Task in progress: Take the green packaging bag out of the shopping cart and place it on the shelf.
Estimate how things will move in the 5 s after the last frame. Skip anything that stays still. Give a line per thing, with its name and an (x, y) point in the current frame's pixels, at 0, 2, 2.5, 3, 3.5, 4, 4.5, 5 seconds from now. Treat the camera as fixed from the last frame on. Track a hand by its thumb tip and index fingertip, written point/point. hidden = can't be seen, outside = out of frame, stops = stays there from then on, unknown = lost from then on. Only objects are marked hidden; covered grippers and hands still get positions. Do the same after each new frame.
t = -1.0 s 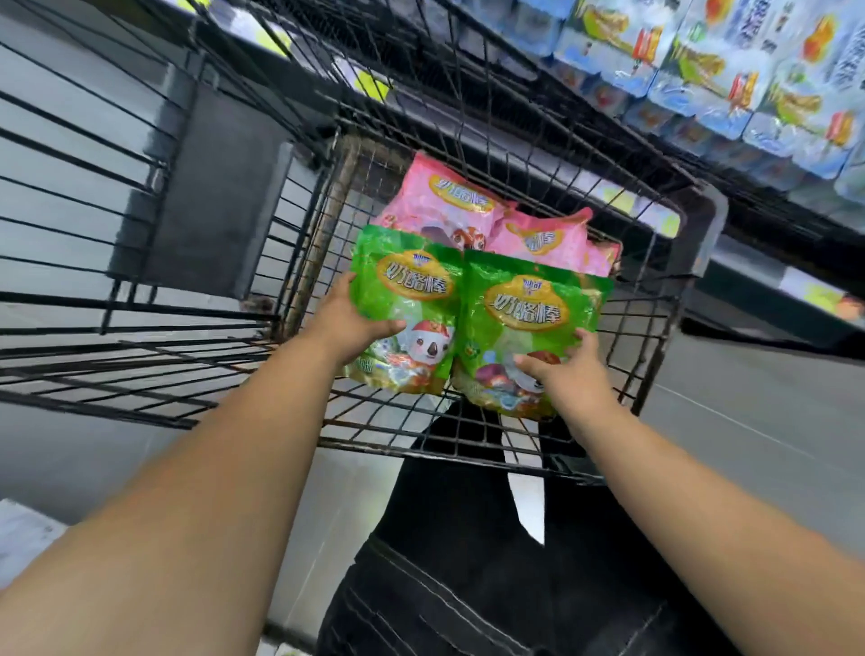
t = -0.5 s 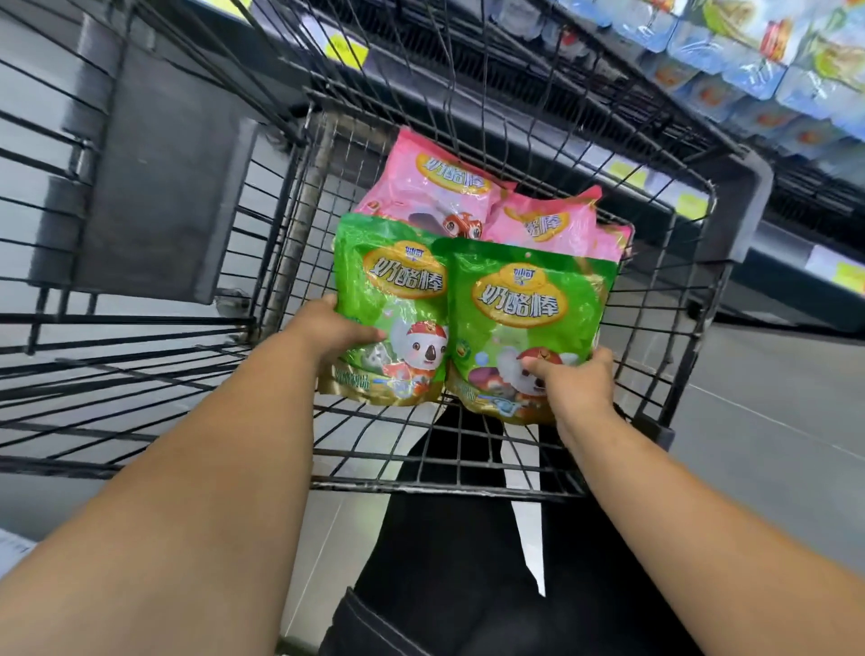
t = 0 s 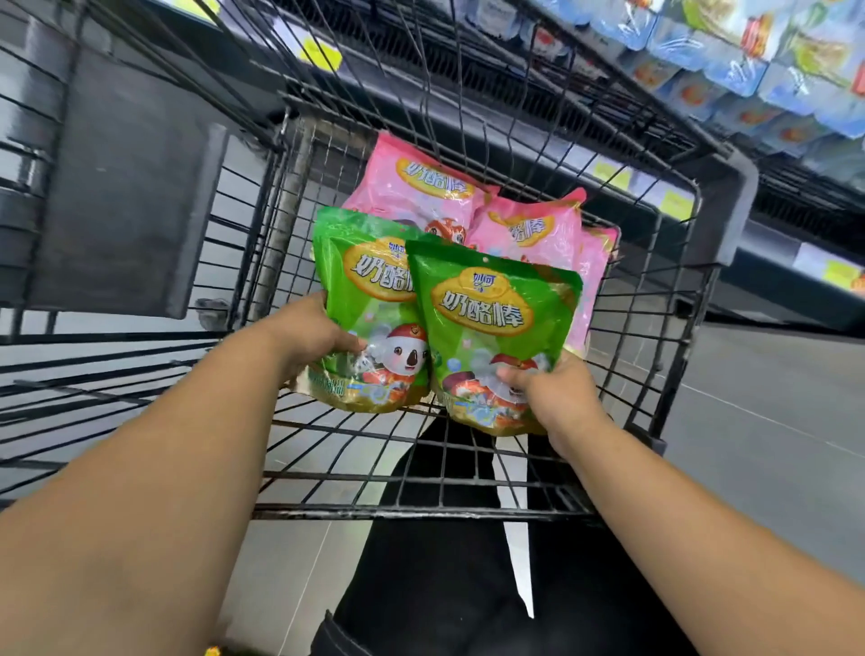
green cheese stick bag: (491, 334) outside outside outside hidden hidden hidden hidden
green cheese stick bag: (370, 308) hidden hidden outside outside outside outside outside
right hand: (496, 370)/(508, 347) outside outside outside outside outside outside outside

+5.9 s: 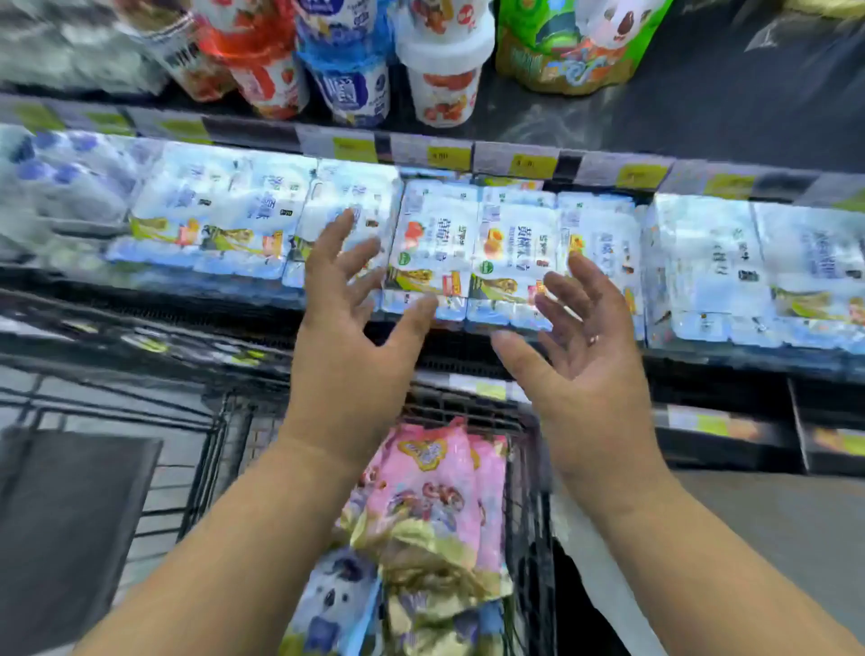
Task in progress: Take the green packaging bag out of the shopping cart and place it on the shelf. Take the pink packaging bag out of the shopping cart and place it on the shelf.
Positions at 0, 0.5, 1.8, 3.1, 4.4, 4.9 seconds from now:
pink cheese stick bag: (430, 500) (430, 500) (399, 493) (433, 494) (792, 137) (811, 8)
pink cheese stick bag: (368, 487) (368, 487) (318, 468) (227, 521) (549, 170) (666, 83)
left hand: (438, 298)/(360, 218) (320, 490)/(275, 438) (311, 515)/(308, 470) (226, 587)/(226, 476) (553, 208)/(515, 155) (699, 138)/(608, 136)
right hand: (498, 342)/(564, 259) (377, 544)/(416, 465) (408, 507)/(420, 488) (467, 576)/(462, 444) (780, 199)/(751, 148) (797, 47)/(775, 15)

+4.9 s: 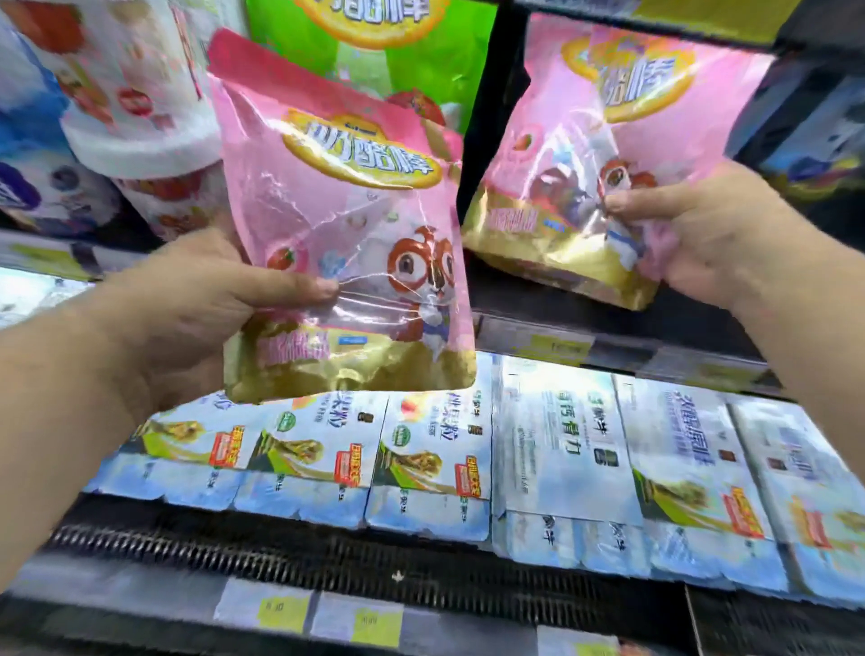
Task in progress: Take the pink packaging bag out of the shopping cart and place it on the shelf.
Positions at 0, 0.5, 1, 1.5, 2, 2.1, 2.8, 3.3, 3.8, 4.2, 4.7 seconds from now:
pink cheese stick bag: (608, 162) (590, 88) (587, 76) (599, 67) hidden hidden hidden hidden hidden hidden hidden
pink cheese stick bag: (349, 230) (446, 211) (471, 209) (505, 183) (594, 125) (598, 117) (590, 94) (581, 139) hidden hidden hidden
left hand: (338, 342)/(351, 287) (424, 265)/(434, 182) (445, 263)/(459, 179) (491, 256)/(491, 163) (555, 197)/(508, 147) (562, 192)/(502, 133) (544, 194)/(494, 110) (512, 263)/(470, 156) outside outside outside
right hand: (599, 202)/(582, 166) (579, 120)/(598, 86) (563, 155)/(578, 118) (603, 127)/(580, 158) (591, 200)/(630, 134) (594, 183)/(651, 117) (569, 176)/(643, 123) (571, 263)/(645, 192) outside unknown

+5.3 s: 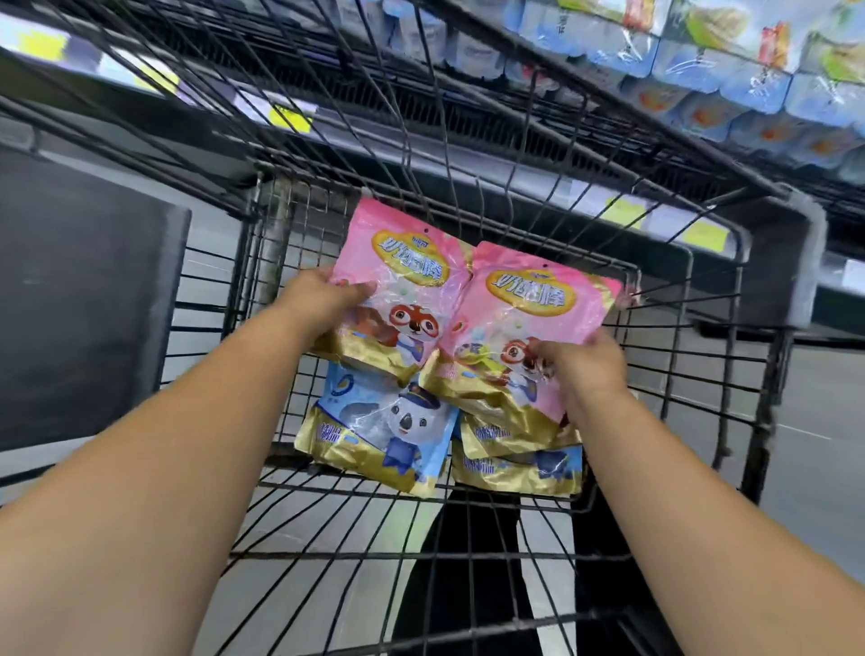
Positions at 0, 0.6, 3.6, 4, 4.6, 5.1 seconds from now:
pink cheese stick bag: (397, 291) (394, 306) hidden hidden hidden outside
left hand: (372, 293)/(351, 285) (373, 330)/(374, 284) unknown
right hand: (520, 344)/(553, 332) (525, 344)/(540, 323) outside outside outside outside

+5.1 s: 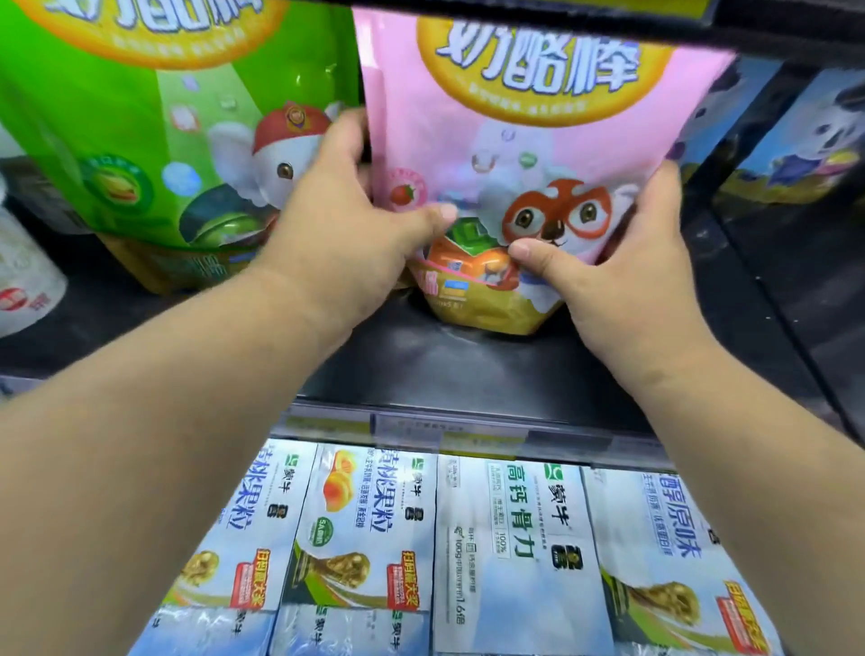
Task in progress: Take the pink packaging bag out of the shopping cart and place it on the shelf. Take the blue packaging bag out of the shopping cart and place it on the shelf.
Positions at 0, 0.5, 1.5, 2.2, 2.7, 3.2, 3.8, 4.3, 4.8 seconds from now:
left hand: (450, 240)/(409, 162) (436, 253)/(395, 184) unknown
right hand: (518, 247)/(602, 168) (496, 238)/(593, 160) unknown

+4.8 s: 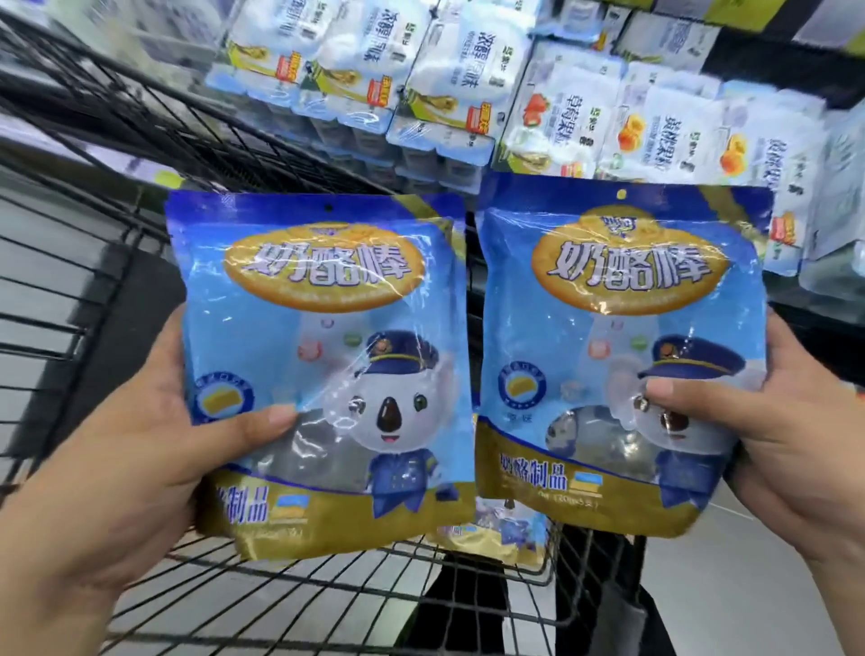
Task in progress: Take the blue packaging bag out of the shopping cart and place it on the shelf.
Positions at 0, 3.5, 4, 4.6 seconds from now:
blue cheese stick bag: (615, 352) outside hidden hidden
blue cheese stick bag: (328, 372) outside outside outside
left hand: (300, 404)/(267, 288) outside outside outside
right hand: (655, 403)/(665, 297) outside outside outside

